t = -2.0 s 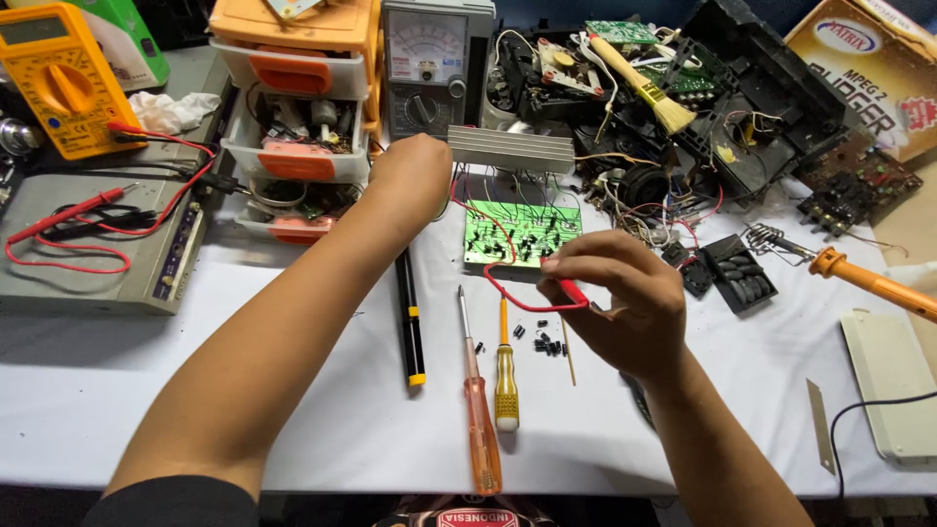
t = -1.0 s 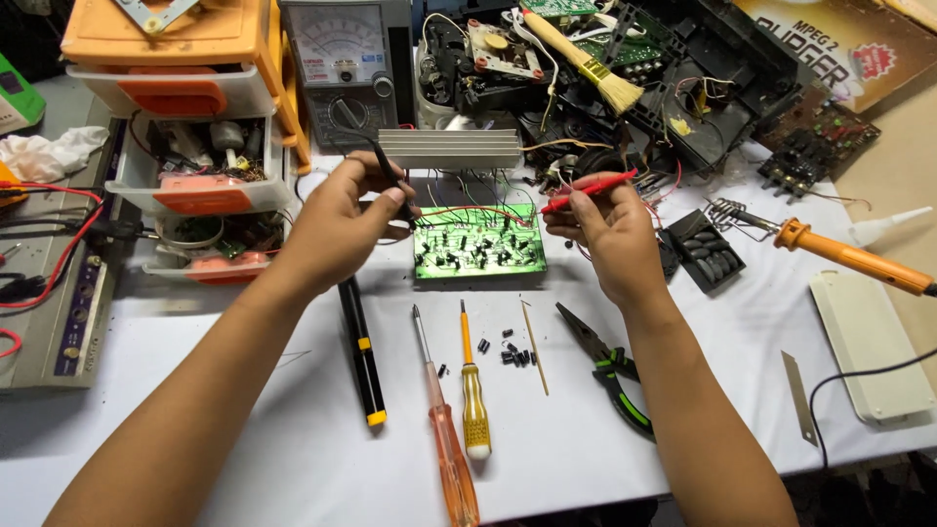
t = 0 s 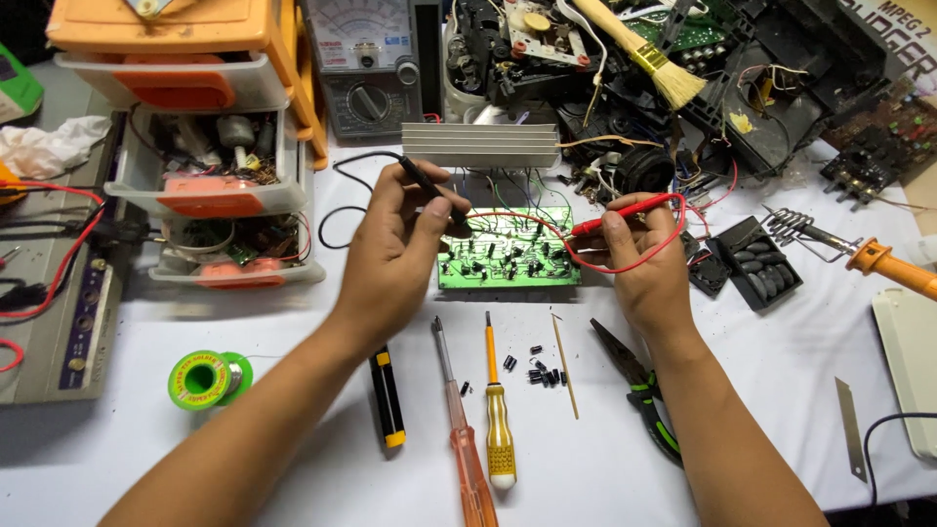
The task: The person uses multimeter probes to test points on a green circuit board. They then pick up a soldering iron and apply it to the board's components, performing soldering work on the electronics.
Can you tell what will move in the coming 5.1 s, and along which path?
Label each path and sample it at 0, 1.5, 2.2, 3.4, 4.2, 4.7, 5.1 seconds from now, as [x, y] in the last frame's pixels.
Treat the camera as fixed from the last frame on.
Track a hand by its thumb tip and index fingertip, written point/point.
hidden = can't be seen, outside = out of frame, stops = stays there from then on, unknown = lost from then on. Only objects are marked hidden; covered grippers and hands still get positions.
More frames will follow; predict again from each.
red multimeter probe: [616, 215] [619, 219] [643, 217] [621, 222] [630, 221] [624, 230] [622, 232]
black multimeter probe: [430, 189] [421, 206] [422, 210] stops
left hand: [441, 202]/[448, 180] [427, 213]/[430, 201] stops
right hand: [614, 212]/[614, 206] [612, 220]/[612, 211] [641, 212]/[640, 206] [615, 220]/[615, 211] [621, 218]/[622, 213] [617, 233]/[619, 230] [613, 233]/[615, 231]

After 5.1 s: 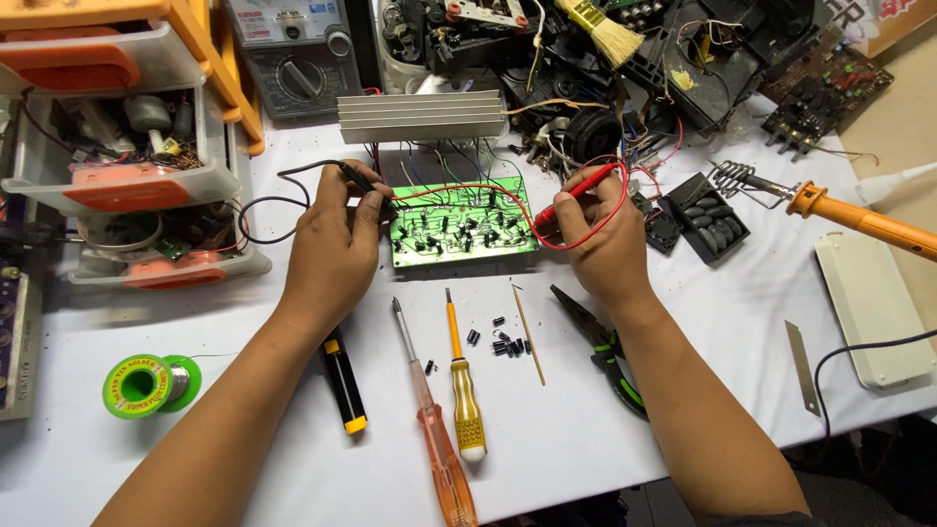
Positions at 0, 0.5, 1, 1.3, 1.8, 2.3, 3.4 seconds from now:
red multimeter probe: [572, 195] [560, 193] [562, 189] [563, 190] [598, 182] [586, 185] [567, 180]

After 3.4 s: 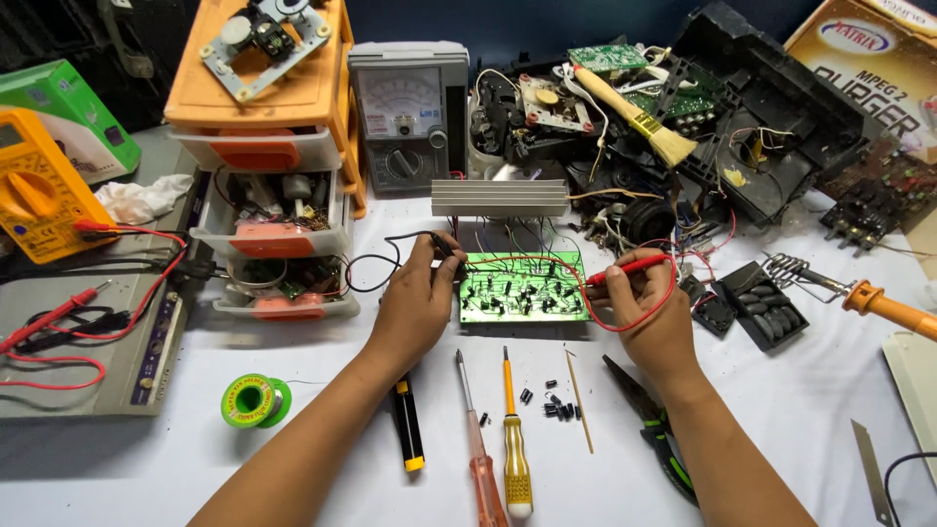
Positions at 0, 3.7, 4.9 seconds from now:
red multimeter probe: [625, 269] [588, 327] [628, 242]
black multimeter probe: [448, 250] [441, 279] [446, 232]
left hand: [451, 253]/[455, 247] [382, 328]/[374, 287] [447, 253]/[446, 231]

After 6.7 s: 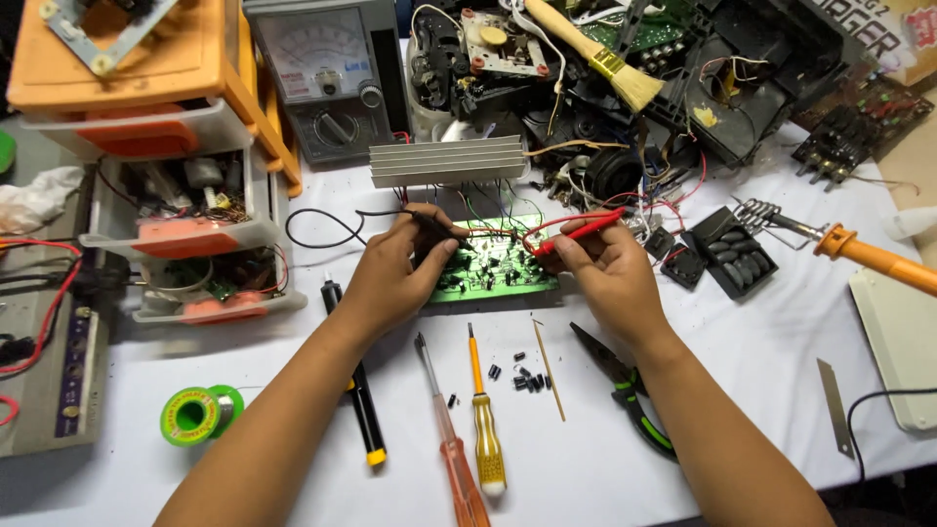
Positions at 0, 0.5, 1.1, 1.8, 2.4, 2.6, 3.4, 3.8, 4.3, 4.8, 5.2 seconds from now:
red multimeter probe: [575, 234] [574, 240] [576, 244] [557, 252] [544, 255] [548, 253] [559, 251] [551, 254] [546, 251] [561, 255] [556, 256]
right hand: [562, 242]/[564, 230] [561, 242]/[561, 232] [562, 243]/[562, 232] [555, 251]/[557, 240] [555, 255]/[555, 245] stops

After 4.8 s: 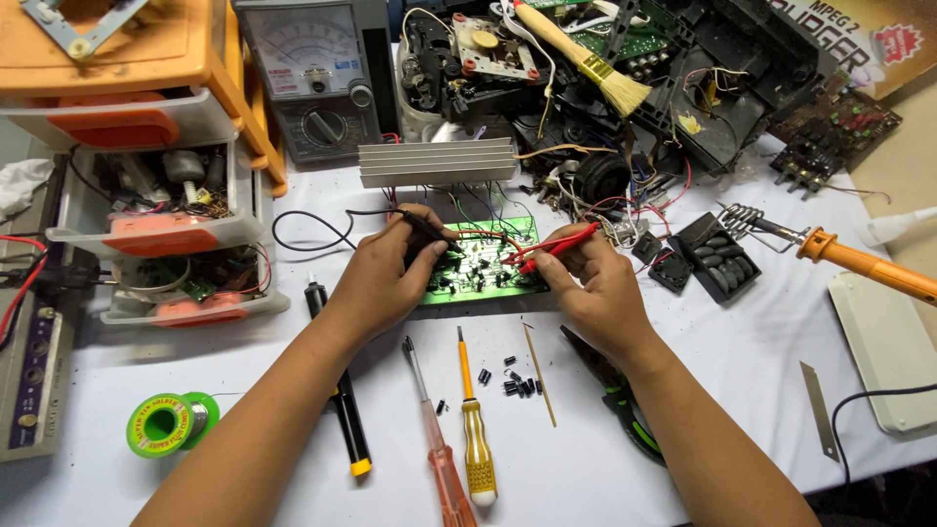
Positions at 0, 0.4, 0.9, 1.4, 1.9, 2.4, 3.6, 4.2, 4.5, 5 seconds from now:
red multimeter probe: [556, 250] [551, 252] [554, 249] [553, 251] [551, 247] [546, 249] [536, 255] [569, 242] [551, 262] [548, 269]
right hand: [542, 256]/[545, 244] [542, 260]/[544, 248] [544, 260]/[546, 248] [543, 260]/[545, 248] [542, 252]/[545, 242] [536, 256]/[539, 245] [527, 259]/[529, 250] [554, 245]/[557, 238] [529, 267]/[538, 258] [525, 277]/[533, 273]

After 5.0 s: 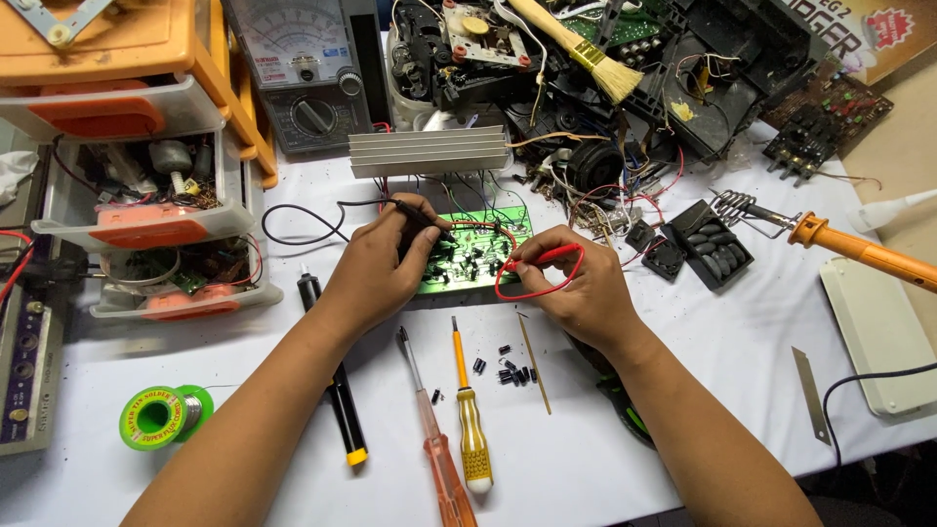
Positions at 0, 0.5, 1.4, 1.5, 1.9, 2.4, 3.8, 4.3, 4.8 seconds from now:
red multimeter probe: [542, 258] [540, 259] [542, 253] [541, 254] [548, 250] [542, 253] [539, 252] [538, 249] [521, 266]
right hand: [518, 266]/[526, 261] [518, 268]/[523, 264] [522, 263]/[526, 261] [522, 262]/[526, 259] [524, 258]/[531, 252] [519, 261]/[527, 254] [516, 259]/[523, 255] [516, 255]/[526, 249] [499, 267]/[506, 260]

